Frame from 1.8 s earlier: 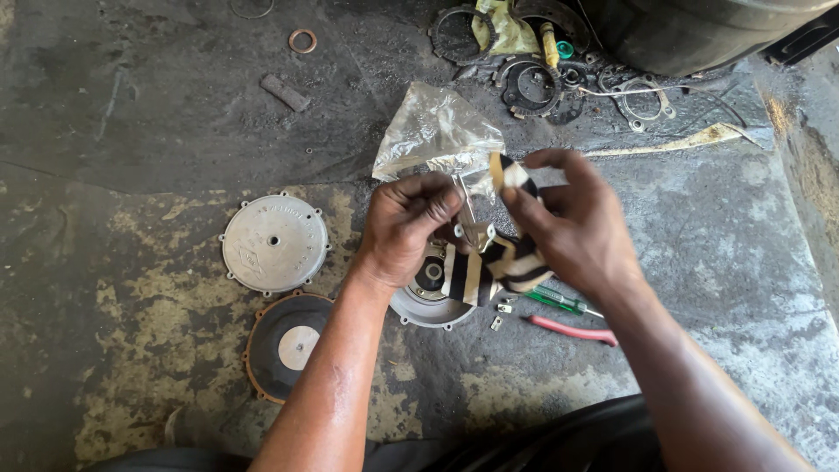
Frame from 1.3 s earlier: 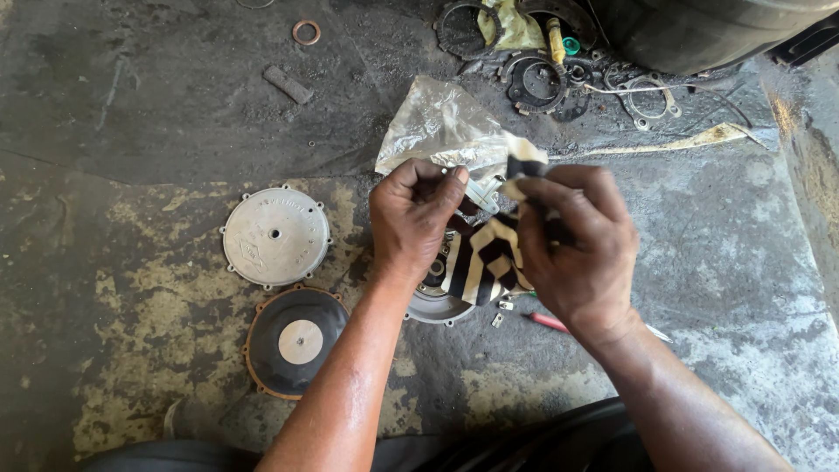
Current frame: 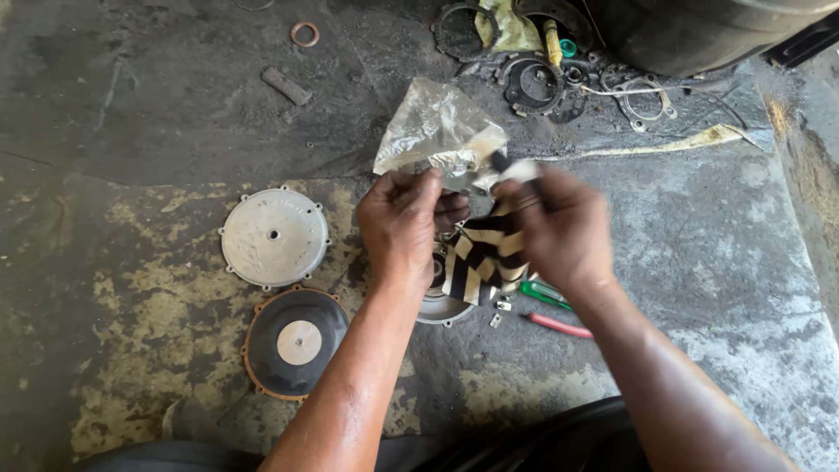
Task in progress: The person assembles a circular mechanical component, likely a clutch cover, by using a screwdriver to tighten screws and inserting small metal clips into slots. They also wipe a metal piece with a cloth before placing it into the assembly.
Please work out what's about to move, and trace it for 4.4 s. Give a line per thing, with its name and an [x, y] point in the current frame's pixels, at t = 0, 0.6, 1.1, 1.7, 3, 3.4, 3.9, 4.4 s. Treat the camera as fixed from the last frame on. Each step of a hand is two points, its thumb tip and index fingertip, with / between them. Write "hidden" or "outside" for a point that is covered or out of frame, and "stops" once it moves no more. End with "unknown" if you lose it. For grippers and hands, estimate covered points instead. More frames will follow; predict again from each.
black and cream striped cloth: [488, 246] [473, 261] [494, 254] [469, 264] [498, 259] [473, 265] [494, 259] [485, 271]
cross-shaped metal lever: [452, 176] [454, 199] [456, 184] [458, 197] [454, 184] [468, 200] [461, 191] [451, 187]
left hand: [433, 173]/[430, 180] [443, 173]/[437, 186] [443, 169]/[442, 188] [448, 166]/[453, 189] [441, 160]/[439, 167] [461, 171]/[454, 181] [450, 164]/[447, 177] [438, 160]/[438, 170]
right hand: [507, 190]/[508, 190] [468, 229]/[462, 211] [518, 204]/[519, 195] [469, 257]/[462, 183] [520, 186]/[517, 208] [487, 211]/[485, 188] [518, 201]/[514, 211] [491, 232]/[484, 242]

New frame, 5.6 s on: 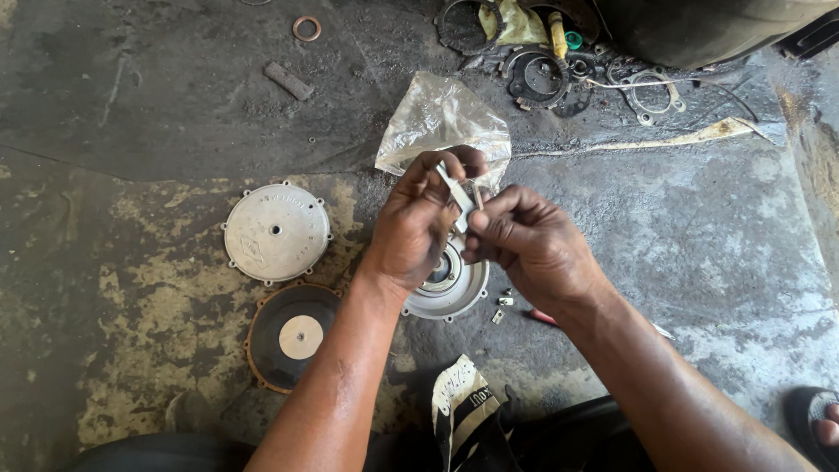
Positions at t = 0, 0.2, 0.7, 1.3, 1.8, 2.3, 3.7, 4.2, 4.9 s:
cross-shaped metal lever: [458, 195] [478, 171] [464, 197] [443, 160] [461, 170] [472, 174] [443, 228] [436, 250] [435, 246]
thin metal pin: [477, 197] [496, 169] [468, 186] [475, 171] hidden hidden hidden hidden hidden
left hand: [436, 167]/[458, 173] [407, 147]/[451, 152] [468, 215]/[467, 215] [429, 170]/[441, 176] [454, 184]/[459, 181] [464, 180]/[466, 157] [435, 226]/[437, 219] [417, 252]/[425, 242] [409, 256]/[425, 235]
right hand: [481, 215]/[484, 221] [496, 191]/[498, 194] [480, 199]/[479, 194] [490, 183]/[484, 178] [489, 189]/[486, 184] [498, 179]/[499, 176] [436, 259]/[452, 241] [434, 276]/[446, 264] [434, 269]/[444, 254]

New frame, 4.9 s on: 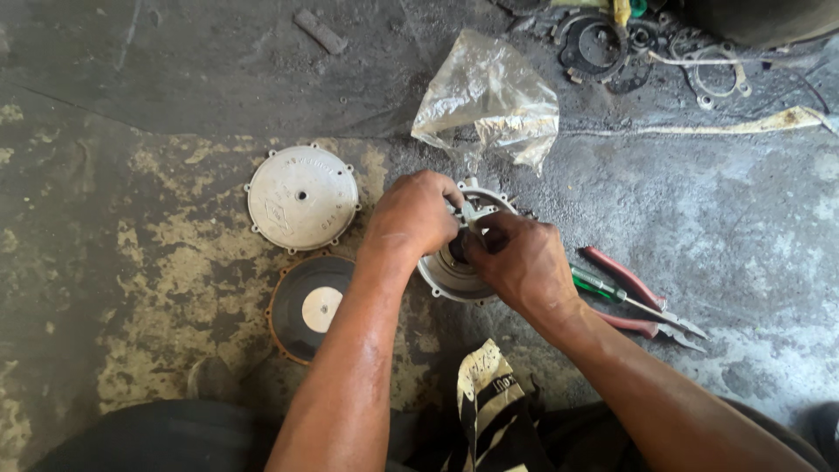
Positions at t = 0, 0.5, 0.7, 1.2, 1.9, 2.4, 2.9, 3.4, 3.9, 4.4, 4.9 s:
cross-shaped metal lever: [472, 218] [472, 212] [469, 215] [512, 198] [514, 167] [527, 154] [522, 154] [520, 160] [520, 152] [523, 153] [523, 160]
left hand: [443, 226]/[461, 205] [445, 218]/[454, 204] [446, 223]/[454, 208] [445, 213]/[456, 217] [477, 157]/[468, 160] [488, 148]/[490, 151] [497, 147]/[498, 152] [493, 150]/[498, 152] [493, 147]/[497, 144] [495, 155]/[500, 141] [504, 162]/[511, 153]
right hand: [470, 243]/[480, 227] [469, 234]/[480, 224] [466, 235]/[477, 215] [513, 227]/[520, 213] [524, 202]/[523, 189] [541, 188]/[542, 175] [535, 191]/[533, 177] [536, 195]/[532, 174] [529, 191]/[528, 176] [533, 192]/[533, 175] [531, 189]/[538, 186]

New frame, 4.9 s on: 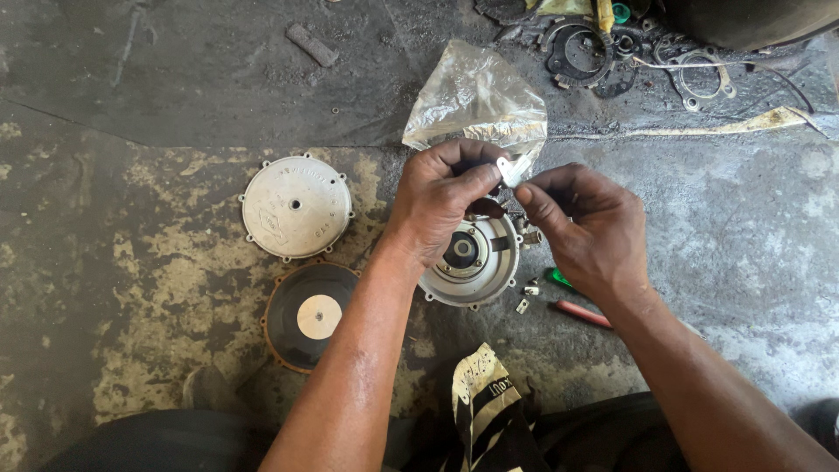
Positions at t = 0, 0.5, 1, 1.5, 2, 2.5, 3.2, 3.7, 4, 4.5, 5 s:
cross-shaped metal lever: [513, 170] [524, 172] [524, 171] [523, 171] [501, 190] [485, 207] [502, 179] [507, 171] stops
left hand: [493, 173]/[501, 163] [502, 172]/[498, 155] [498, 176]/[499, 157] [501, 170]/[503, 150] [480, 179]/[476, 165] [475, 188]/[469, 178] [473, 184]/[472, 165] [477, 174]/[474, 163] [479, 176]/[470, 164] [473, 166]/[460, 163] [482, 168]/[465, 167]
right hand: [521, 198]/[529, 195] [527, 192]/[545, 147] [528, 195]/[541, 157] [526, 191]/[540, 157] [505, 217]/[526, 185] [481, 232]/[503, 195] [504, 205]/[518, 168] [506, 200]/[523, 162] [505, 200]/[522, 164] [509, 194]/[523, 159] [509, 194]/[525, 158]

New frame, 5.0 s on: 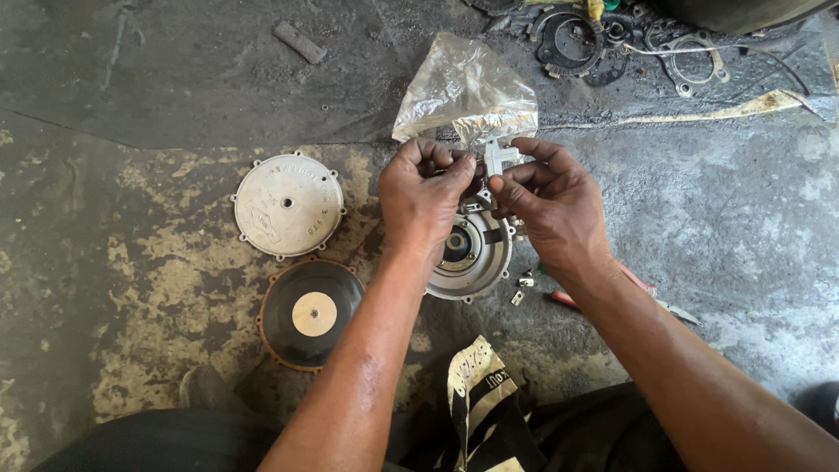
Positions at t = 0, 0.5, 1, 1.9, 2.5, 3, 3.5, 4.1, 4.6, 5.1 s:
cross-shaped metal lever: [497, 157] [494, 161] [499, 162] [501, 153] [497, 155] [452, 210] stops
left hand: [470, 160]/[453, 159] [469, 161]/[450, 161] [480, 157]/[458, 164] [480, 154]/[462, 162] [478, 157]/[462, 160] [441, 212]/[434, 206] [434, 207]/[434, 203] stops
right hand: [498, 186]/[514, 149] [495, 185]/[512, 148] [508, 184]/[517, 159] [508, 173]/[512, 148] [501, 175]/[512, 143] [451, 237]/[467, 218] [449, 250]/[452, 229] stops

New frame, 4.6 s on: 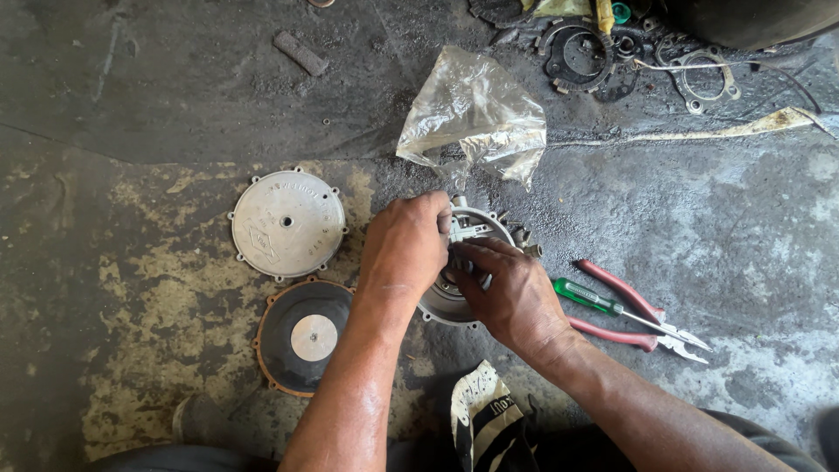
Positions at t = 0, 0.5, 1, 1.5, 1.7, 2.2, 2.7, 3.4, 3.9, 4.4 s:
right hand: [456, 275]/[457, 250] [458, 275]/[455, 253] [462, 275]/[455, 253] [459, 274]/[456, 252] [460, 274]/[456, 254] [460, 274]/[459, 259] [457, 274]/[457, 252] [462, 282]/[481, 223] [453, 277]/[460, 227] [451, 275]/[462, 229]

